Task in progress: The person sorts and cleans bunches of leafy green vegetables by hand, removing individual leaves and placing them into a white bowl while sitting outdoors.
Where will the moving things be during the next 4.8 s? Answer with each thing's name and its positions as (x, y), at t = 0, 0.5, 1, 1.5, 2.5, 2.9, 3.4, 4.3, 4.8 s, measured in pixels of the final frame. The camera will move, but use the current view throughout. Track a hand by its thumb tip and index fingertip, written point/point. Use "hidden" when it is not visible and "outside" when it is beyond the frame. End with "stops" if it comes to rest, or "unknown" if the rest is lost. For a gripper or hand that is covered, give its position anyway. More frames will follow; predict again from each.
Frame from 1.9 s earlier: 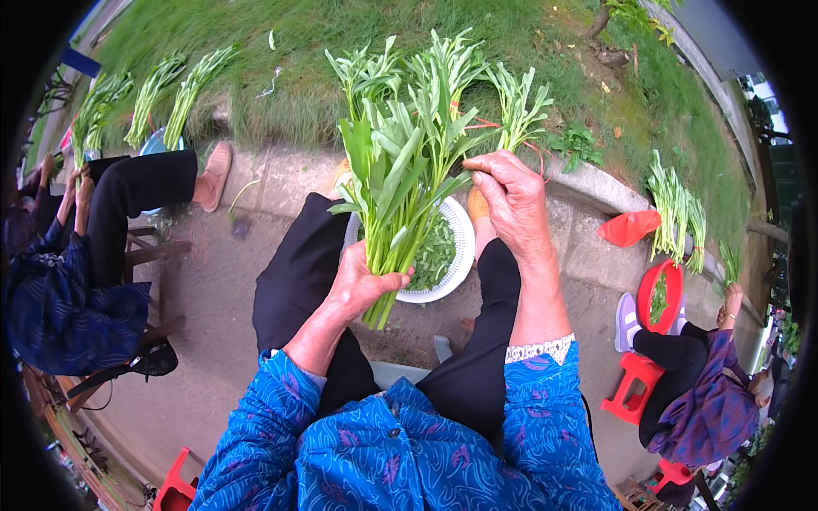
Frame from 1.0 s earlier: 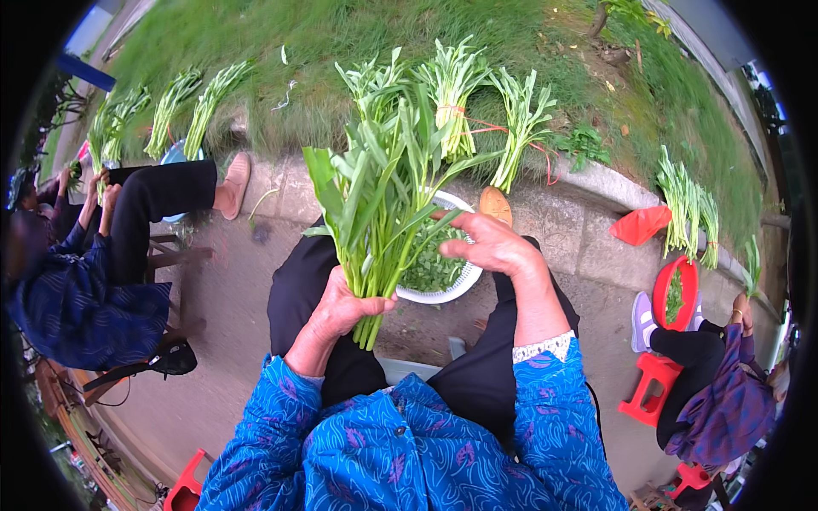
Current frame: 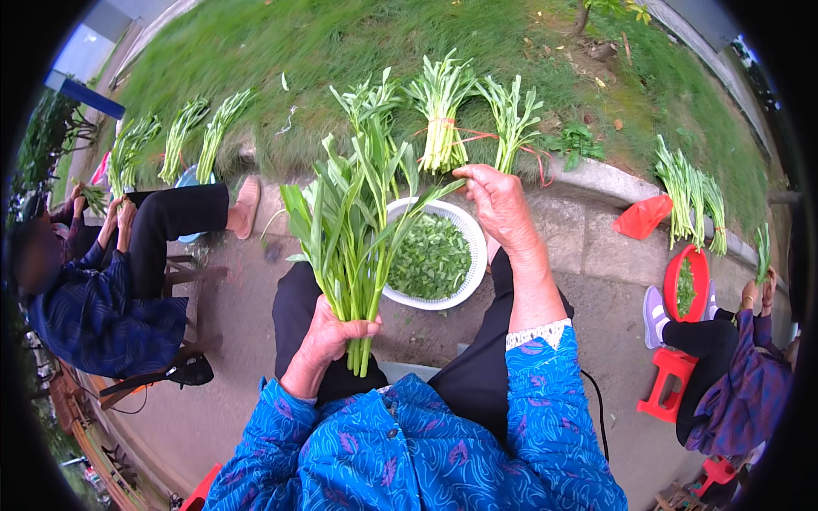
bunch of leafy green stalks: (354, 243) (345, 250) (345, 243) (347, 239) (334, 256) (324, 256) (323, 249) (299, 227) (290, 219)
smaller bunch of leafy green stalks: hidden hidden hidden hidden (373, 236) (376, 237) (382, 227) (472, 166) (443, 186)
left hand: (376, 329)/(375, 306) (361, 339)/(367, 302) (378, 297)/(378, 274) (375, 276)/(374, 251) (371, 274)/(366, 254) (364, 269)/(361, 250) (358, 268)/(359, 250) (318, 234)/(319, 223) (297, 215)/(299, 210)
right hand: (469, 183)/(458, 172) (492, 160)/(481, 146) (382, 267)/(377, 258) (379, 247)/(366, 250) (373, 256)/(363, 258) (369, 253)/(362, 252) (384, 260)/(373, 250) (458, 185)/(455, 178) (443, 208)/(447, 210)

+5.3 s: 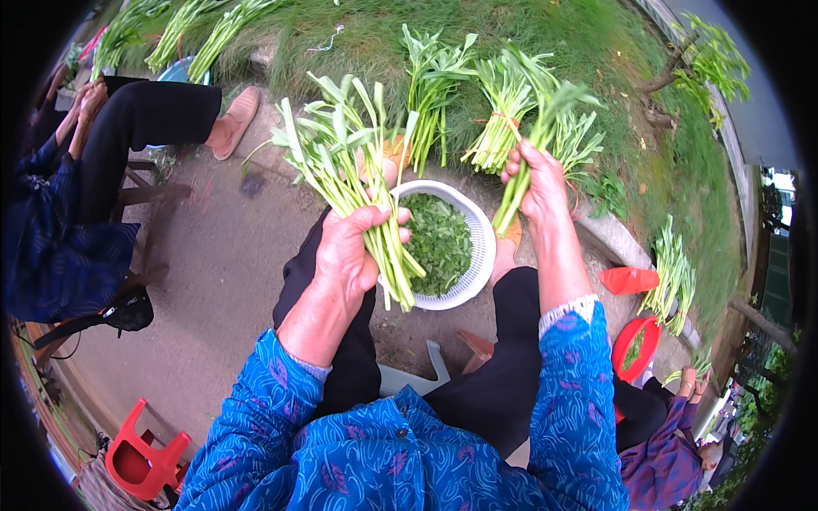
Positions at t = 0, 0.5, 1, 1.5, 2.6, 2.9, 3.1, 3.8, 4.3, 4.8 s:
bunch of leafy green stalks: (351, 185) (370, 171) (408, 243) (405, 333) (391, 361) (394, 365) (397, 369) (377, 378) (391, 370) (392, 369)
smaller bunch of leafy green stalks: (537, 138) (453, 104) stops
left hand: (379, 205)/(375, 188) (401, 218)/(398, 189) (430, 309)/(440, 265) (413, 390)/(426, 342) (392, 407)/(400, 362) (393, 412)/(401, 367) (395, 415)/(403, 370) (374, 426)/(385, 384) (384, 424)/(395, 383) (387, 422)/(398, 382)
right hand: (521, 138)/(517, 142) (444, 125)/(458, 122) (516, 262)/(525, 233) (493, 357)/(505, 353) (492, 361)/(488, 354) (509, 355)/(507, 347) (542, 327)/(534, 320) (484, 295)/(489, 280) (540, 362)/(546, 354) (475, 341)/(480, 331)

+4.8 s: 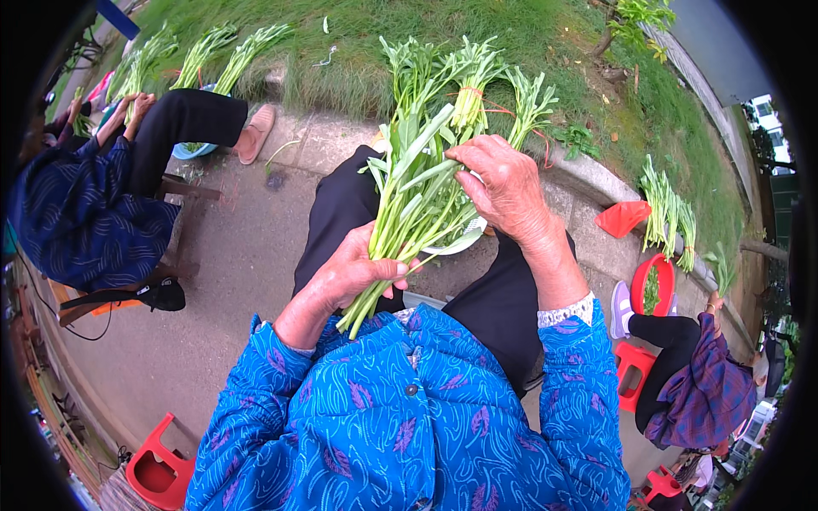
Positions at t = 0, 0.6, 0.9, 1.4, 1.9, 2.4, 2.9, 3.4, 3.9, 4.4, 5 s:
bunch of leafy green stalks: (406, 217) (406, 221) (410, 215) (398, 218) (395, 217) (403, 219) (405, 215) (387, 207) (384, 201) (406, 160) (401, 152)
left hand: (409, 269)/(414, 239) (411, 269)/(417, 242) (416, 266)/(422, 237) (400, 268)/(407, 240) (397, 267)/(401, 240) (407, 270)/(409, 240) (404, 270)/(409, 237) (397, 256)/(394, 229) (391, 241)/(393, 222) (407, 186)/(410, 175) (415, 162)/(409, 158)
right hand: (461, 174)/(460, 159) (464, 167)/(464, 165) (467, 158)/(461, 159) (537, 134)/(520, 143) (496, 180)/(493, 166) (455, 167)/(452, 143) (451, 171)/(451, 162) (482, 145)/(479, 144) (468, 199)/(472, 190) (449, 279)/(448, 282) (436, 276)/(444, 275)

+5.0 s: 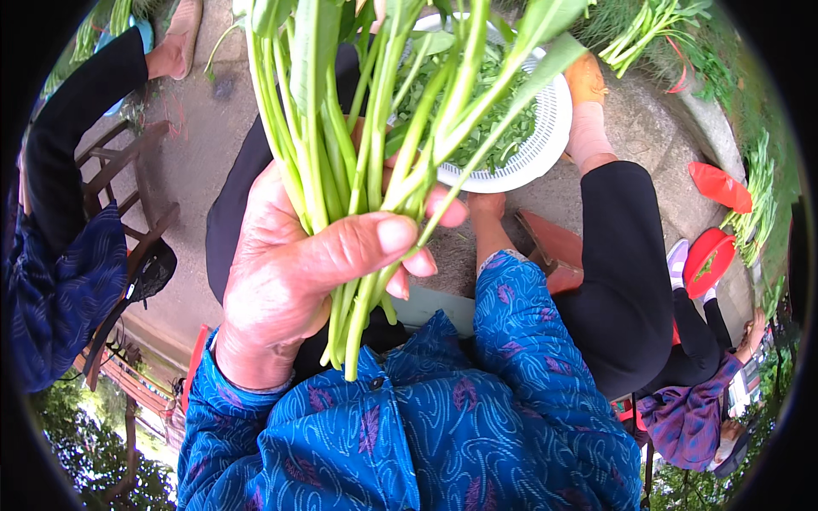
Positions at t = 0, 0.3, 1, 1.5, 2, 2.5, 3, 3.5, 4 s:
bunch of leafy green stalks: (364, 141) (356, 146) (353, 172) (341, 163) (347, 149) (342, 140) (345, 117) (337, 122) (306, 114)
left hand: (401, 222)/(400, 128) (403, 218)/(393, 120) (391, 198)/(407, 115) (385, 197)/(397, 127) (388, 187)/(390, 147) (394, 192)/(385, 132) (387, 181)/(360, 131) (381, 183)/(374, 152) (341, 169)/(339, 113)
right hand: (473, 180)/(484, 176) (476, 175)/(486, 167) (468, 153)/(465, 151) (454, 228)/(456, 222) (469, 219)/(464, 216) (455, 228)/(452, 231) (449, 225)/(447, 226) (439, 207)/(438, 208) (418, 210)/(421, 209)

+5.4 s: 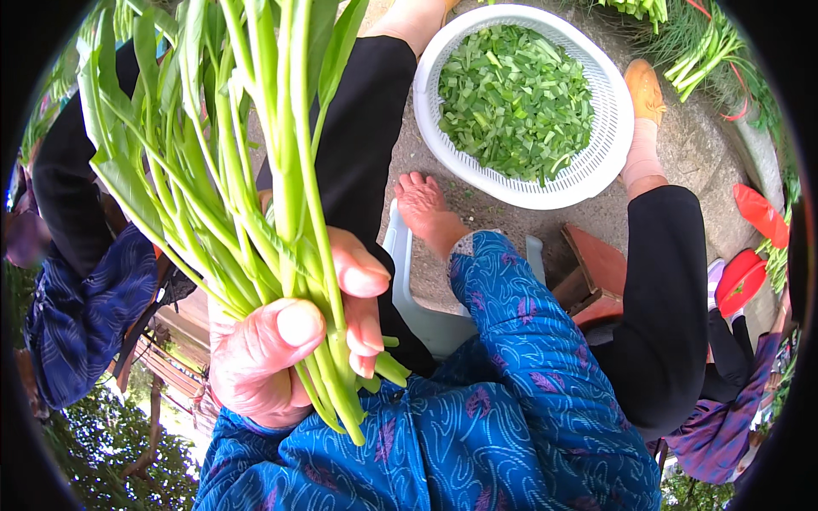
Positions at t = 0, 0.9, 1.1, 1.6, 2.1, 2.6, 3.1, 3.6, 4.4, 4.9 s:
bunch of leafy green stalks: (256, 217) (320, 205) (320, 207) (293, 190) (325, 202) (419, 231) (448, 421) outside outside (373, 496)
white plastic colander bowl: (521, 106) (521, 106) (529, 106) (496, 160) (528, 102) (536, 99) (539, 160) stops
left hand: (309, 312)/(302, 186) (384, 278)/(397, 184) (384, 275)/(398, 181) (372, 272)/(385, 186) (380, 269)/(396, 165) (462, 334)/(486, 224) (444, 456)/(478, 391) (381, 508)/(400, 477) (364, 505)/(379, 484) (383, 486)/(391, 468)
right hand: (405, 197)/(404, 193) (575, 164)/(600, 147) (585, 169)/(602, 164) (533, 233)/(534, 224) (556, 191)/(560, 183) (551, 184)/(554, 190) (628, 306)/(638, 256) (674, 475)/(714, 468) outside (640, 226)/(632, 187)

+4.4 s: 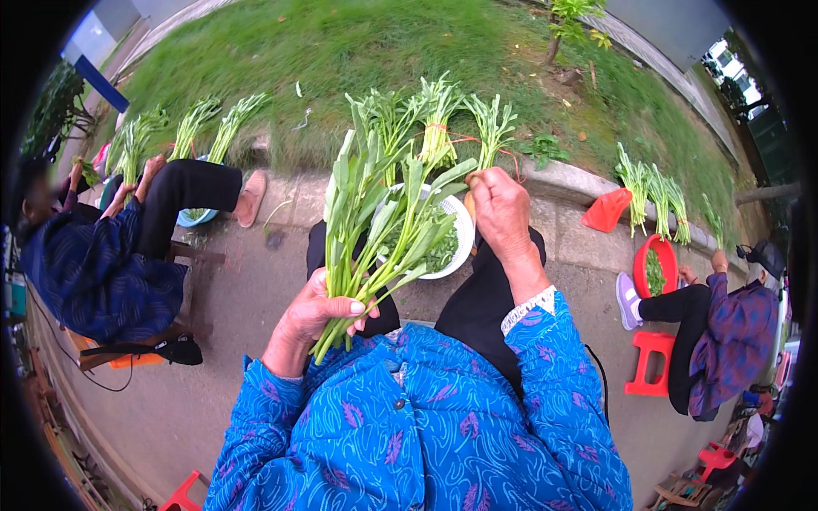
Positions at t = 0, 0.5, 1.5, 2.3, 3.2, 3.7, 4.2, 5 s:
bunch of leafy green stalks: (371, 236) (367, 244) (414, 263) (414, 270) (422, 275) (436, 284) (438, 287) (432, 283)
left hand: (359, 308)/(369, 280) (372, 300)/(375, 283) (402, 325)/(406, 301) (401, 326)/(408, 297) (383, 328)/(385, 312) (384, 336)/(385, 321) stops
right hand: (480, 177)/(476, 180) (449, 209)/(449, 210) (476, 206)/(464, 186) (475, 202)/(472, 196) (465, 205)/(464, 213) (465, 193)/(453, 180) (429, 212)/(424, 211) (483, 172)/(458, 161)

